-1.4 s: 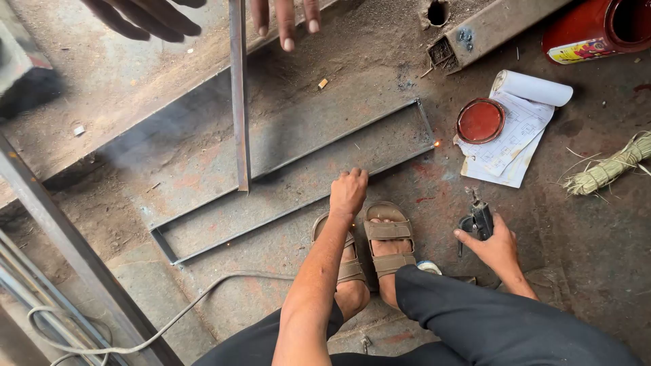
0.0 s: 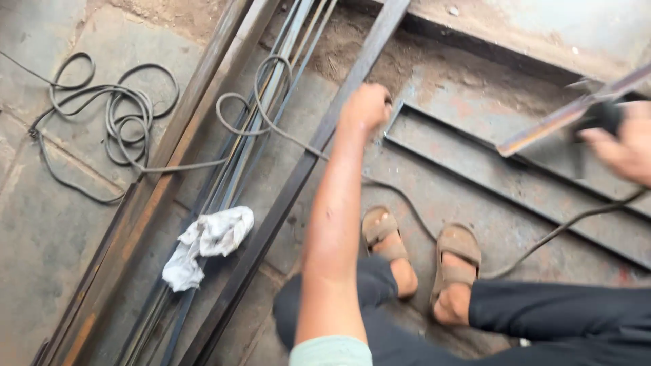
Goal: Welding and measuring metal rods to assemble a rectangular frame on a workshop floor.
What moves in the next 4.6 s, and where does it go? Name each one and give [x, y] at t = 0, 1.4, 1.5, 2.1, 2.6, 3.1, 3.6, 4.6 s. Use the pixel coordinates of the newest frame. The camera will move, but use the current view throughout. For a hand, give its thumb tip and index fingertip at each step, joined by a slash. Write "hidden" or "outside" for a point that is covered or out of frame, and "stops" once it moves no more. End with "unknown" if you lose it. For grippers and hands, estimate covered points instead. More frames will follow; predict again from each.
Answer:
black welding electrode holder: [602, 120] [460, 146] stops
left hand: [387, 105]/[385, 101] [401, 132]/[400, 130] [403, 135]/[402, 132] [424, 133]/[414, 137] [438, 135]/[426, 130] [442, 142]/[427, 134] [425, 147]/[418, 141] [424, 147]/[411, 124]
right hand: [586, 133]/[614, 123] [434, 143]/[437, 147] [436, 143]/[439, 146] [449, 145]/[449, 148] [463, 139]/[463, 140] [459, 143]/[461, 142] [447, 151]/[450, 148] [433, 169]/[430, 151]

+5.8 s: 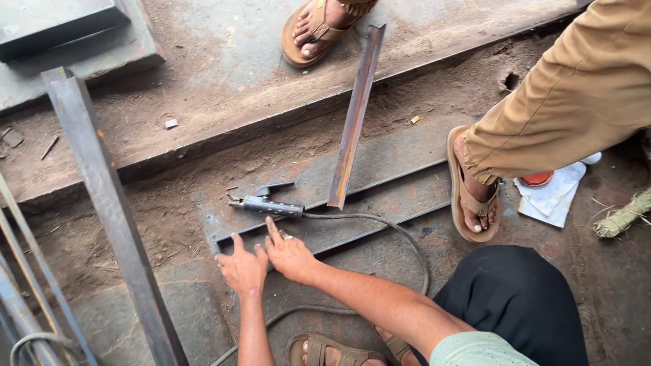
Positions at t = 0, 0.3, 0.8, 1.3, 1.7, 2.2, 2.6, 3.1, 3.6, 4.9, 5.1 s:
black welding electrode holder: [269, 205] [269, 205] [269, 205] [269, 205] [246, 194] [232, 208] [223, 214] [220, 211] [219, 210] [220, 205] [220, 205]
left hand: [259, 245]/[233, 232] [243, 254]/[215, 245] [228, 266]/[205, 242] [237, 267]/[205, 244] [227, 264]/[202, 247] [211, 259]/[196, 246] [216, 258]/[196, 249] [209, 258]/[192, 245] [211, 257]/[193, 243] stops
right hand: [280, 255]/[270, 235] [255, 264]/[247, 250] [248, 252]/[240, 238] [235, 240]/[235, 238] [238, 224]/[233, 205] [208, 243]/[194, 225] [203, 273]/[192, 239] [202, 267]/[192, 232] [202, 266]/[192, 233] [205, 261]/[191, 227] [202, 260]/[196, 228]

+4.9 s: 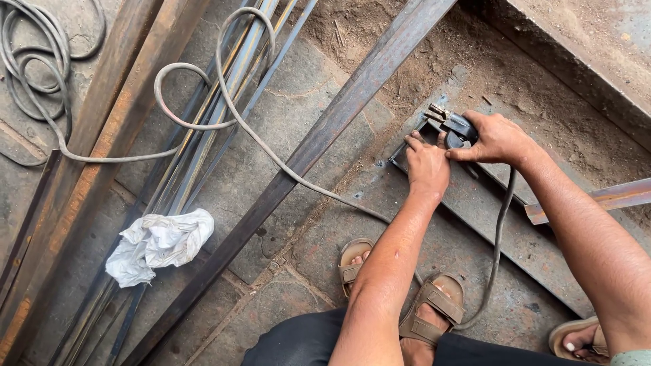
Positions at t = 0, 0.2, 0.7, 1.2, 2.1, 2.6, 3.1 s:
left hand: [440, 150]/[439, 130] [440, 150]/[441, 130] [439, 149]/[439, 132] [439, 148]/[435, 135] [441, 152]/[439, 143] [446, 151]/[440, 155] [441, 155]/[438, 161]
right hand: [449, 158]/[463, 124] [450, 156]/[464, 129] [455, 153]/[466, 122] [453, 153]/[463, 125] [448, 153]/[459, 125] [448, 153]/[460, 122] [442, 153]/[449, 118]

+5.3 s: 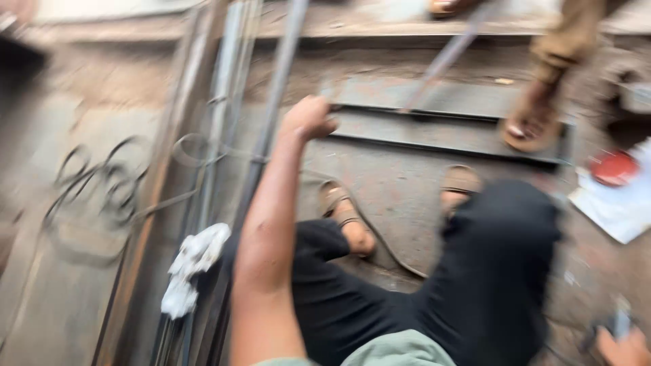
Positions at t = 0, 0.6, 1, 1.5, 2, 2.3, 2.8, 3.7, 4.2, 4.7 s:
blue and silver tape measure: hidden hidden [529, 223] [517, 198] [576, 238] [571, 231] [560, 244] [600, 234] [616, 216] [576, 194]
left hand: [330, 128]/[332, 115] [447, 217]/[451, 204] [517, 212]/[516, 209] [507, 200]/[505, 192] [431, 165]/[425, 164] [378, 153]/[374, 153] [374, 155]/[376, 160] [372, 154]/[372, 159] [375, 168]/[377, 169] [380, 168]/[383, 171]

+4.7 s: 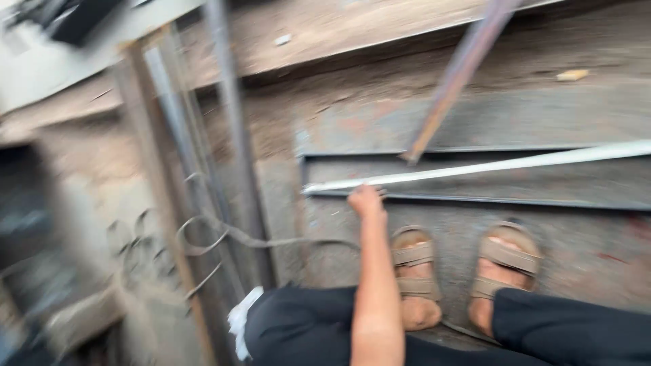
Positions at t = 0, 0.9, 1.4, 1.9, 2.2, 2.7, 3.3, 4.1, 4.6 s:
black welding electrode holder: hidden outside outside outside outside outside outside [639, 275] [625, 256]
blue and silver tape measure: [641, 148] outside outside [615, 318] [604, 338] stops
left hand: [360, 185]/[367, 186] [337, 207]/[343, 213] [341, 207]/[346, 212] [487, 257]/[488, 251] [413, 201]/[412, 193] [333, 230]/[329, 209] [287, 194]/[285, 177] [377, 126]/[361, 118] [375, 138]/[357, 128]

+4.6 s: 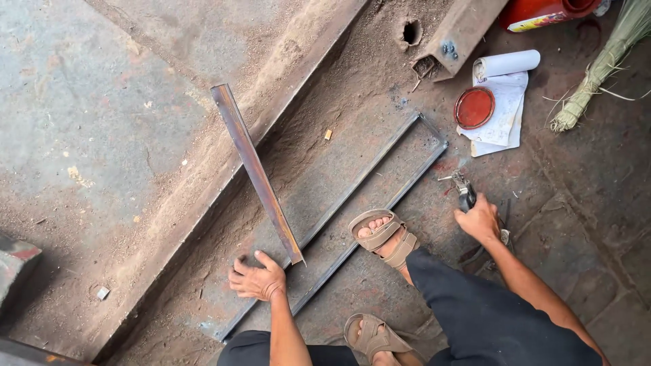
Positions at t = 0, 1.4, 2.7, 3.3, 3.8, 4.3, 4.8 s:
black welding electrode holder: [467, 197] [444, 194] [450, 164] [449, 162] [447, 195] stops
left hand: [260, 252]/[238, 259] [267, 257]/[247, 262] [268, 256]/[248, 261] [270, 256]/[249, 262] [268, 257]/[250, 262] stops
right hand: [458, 211]/[477, 201] [466, 208]/[463, 176] [466, 182]/[459, 156] [467, 182]/[461, 157] [455, 214]/[465, 189] [452, 205]/[453, 177] [451, 203]/[457, 176]

